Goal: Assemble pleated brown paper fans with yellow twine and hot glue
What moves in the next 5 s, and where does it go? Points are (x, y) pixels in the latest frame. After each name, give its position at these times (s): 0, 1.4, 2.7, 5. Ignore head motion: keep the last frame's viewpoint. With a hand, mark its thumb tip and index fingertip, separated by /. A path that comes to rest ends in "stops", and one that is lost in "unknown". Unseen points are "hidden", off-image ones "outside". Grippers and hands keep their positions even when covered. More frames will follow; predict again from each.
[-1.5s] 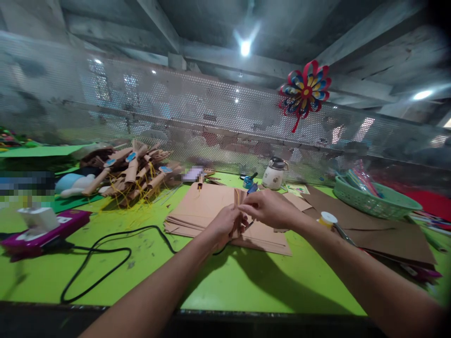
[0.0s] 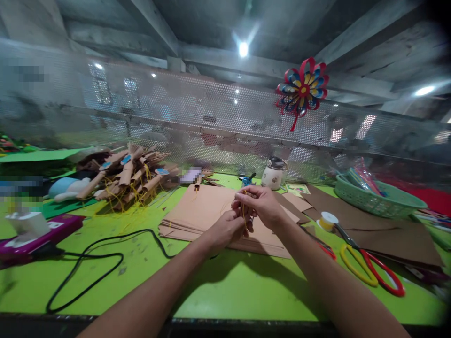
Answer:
pleated brown paper fan: (245, 212) (249, 226) (260, 220) (277, 211)
length of yellow twine: (246, 223) (244, 241) (245, 242) (220, 233)
left hand: (251, 220)/(253, 226) (254, 215)/(258, 224) (257, 221)/(260, 223) (162, 215)/(158, 209)
right hand: (238, 195)/(237, 198) (257, 195)/(244, 194) (259, 190)/(259, 195) (280, 180)/(280, 184)

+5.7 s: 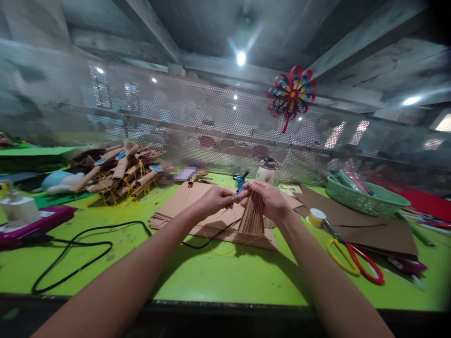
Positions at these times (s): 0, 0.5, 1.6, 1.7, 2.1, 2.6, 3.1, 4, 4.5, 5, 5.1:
pleated brown paper fan: (252, 215) (251, 215) (251, 208) (250, 208) (248, 209) (258, 200) (239, 179) (236, 187) (245, 194) (243, 196) (243, 197)
length of yellow twine: (217, 246) (212, 244) (234, 238) (234, 237) (241, 251) (239, 253) (226, 227) (227, 224) (232, 228) stops
left hand: (242, 199)/(236, 208) (225, 193)/(232, 187) (249, 201)/(260, 209) (249, 202)/(260, 210) (250, 205)/(255, 215) (253, 205)/(255, 217) (238, 188)/(241, 194) (237, 194)/(237, 202) (246, 200)/(244, 211) (245, 199)/(241, 212) (243, 200)/(239, 212)
right hand: (249, 184)/(246, 187) (249, 183)/(244, 186) (254, 179)/(247, 181) (253, 180)/(246, 181) (253, 181)/(248, 182) (258, 181)/(257, 184) (245, 187)/(245, 197) (250, 186)/(249, 185) (252, 188)/(249, 183) (248, 193)/(247, 187) (247, 194)/(247, 188)

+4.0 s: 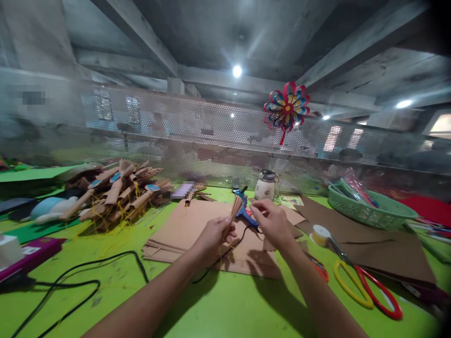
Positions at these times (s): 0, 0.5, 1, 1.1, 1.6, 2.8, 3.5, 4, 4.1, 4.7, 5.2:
pleated brown paper fan: (235, 211) (244, 219) (242, 221) (242, 221) (241, 223) (240, 222) (240, 222) (242, 220) (238, 215) (219, 204) (211, 200)
blue hot glue gun: (245, 211) (245, 211) (245, 211) (245, 211) (245, 211) (245, 211) (245, 211) (245, 211) (245, 211) (239, 207) (258, 196)
length of yellow twine: (225, 255) (231, 260) (231, 261) (231, 261) (232, 261) (233, 256) (233, 258) (232, 259) (229, 260) (216, 243) (212, 243)
left hand: (235, 219)/(235, 227) (246, 226)/(243, 238) (244, 224)/(240, 238) (242, 225)/(239, 238) (241, 224)/(238, 238) (243, 226)/(240, 241) (241, 225)/(240, 237) (241, 227)/(238, 238) (236, 222)/(235, 232) (218, 210)/(219, 217) (211, 208)/(214, 214)
right hand: (249, 210)/(248, 208) (251, 213)/(248, 206) (247, 218)/(246, 210) (246, 218)/(246, 210) (245, 222)/(244, 214) (244, 224)/(241, 208) (242, 215)/(242, 207) (252, 203)/(249, 213) (254, 201)/(253, 211) (244, 222)/(242, 215) (256, 203)/(256, 201)

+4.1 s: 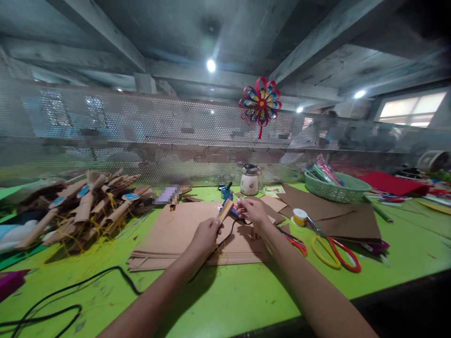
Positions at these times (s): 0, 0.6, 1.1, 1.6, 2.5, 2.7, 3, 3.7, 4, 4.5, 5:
pleated brown paper fan: (224, 212) (204, 204) (196, 202) (204, 205) (201, 198) (205, 200) (208, 201) stops
blue hot glue gun: (230, 204) (224, 204) (239, 192) (229, 194) (228, 198) (226, 199) (230, 195) (235, 192) (234, 192) (230, 195) (235, 192)
length of yellow twine: (218, 255) (205, 243) (201, 243) (206, 246) (199, 255) (200, 259) stops
left hand: (222, 219)/(222, 229) (204, 211)/(206, 217) (197, 209)/(200, 214) (200, 213)/(204, 219) (200, 205)/(203, 212) (202, 209)/(205, 216) (204, 210)/(208, 217) stops
right hand: (238, 197)/(238, 206) (232, 218)/(229, 211) (240, 198)/(241, 196) (238, 199)/(236, 208) (234, 204)/(231, 213) (231, 207)/(230, 215) (236, 201)/(235, 212) (241, 198)/(240, 209) (240, 198)/(241, 210) (236, 200)/(239, 210) (240, 197)/(241, 206)

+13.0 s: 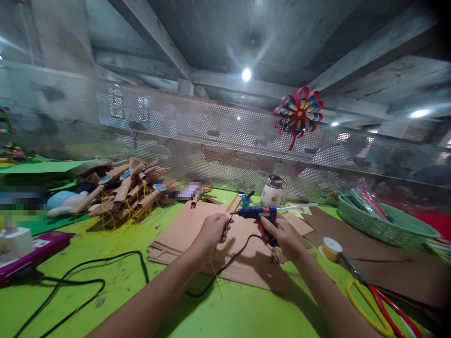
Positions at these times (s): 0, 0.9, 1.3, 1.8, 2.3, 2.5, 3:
pleated brown paper fan: (233, 207) (233, 207) (227, 205) (224, 202) (254, 225) (256, 230) (254, 237)
blue hot glue gun: (259, 214) (262, 212) (267, 209) (244, 213) (249, 212) stops
length of yellow twine: (214, 270) (215, 270) (216, 269) (216, 269) (231, 269) (233, 267) (227, 270)
left hand: (230, 219)/(232, 223) (230, 220)/(232, 223) (229, 215)/(230, 219) (226, 212)/(226, 216) (247, 234)/(247, 242) (250, 238)/(249, 247) (245, 237)/(249, 249)
right hand: (262, 218)/(261, 231) (265, 218)/(262, 226) (265, 214)/(263, 222) (251, 226)/(248, 217) (266, 232)/(258, 212) (266, 232)/(262, 223) (269, 232)/(267, 227)

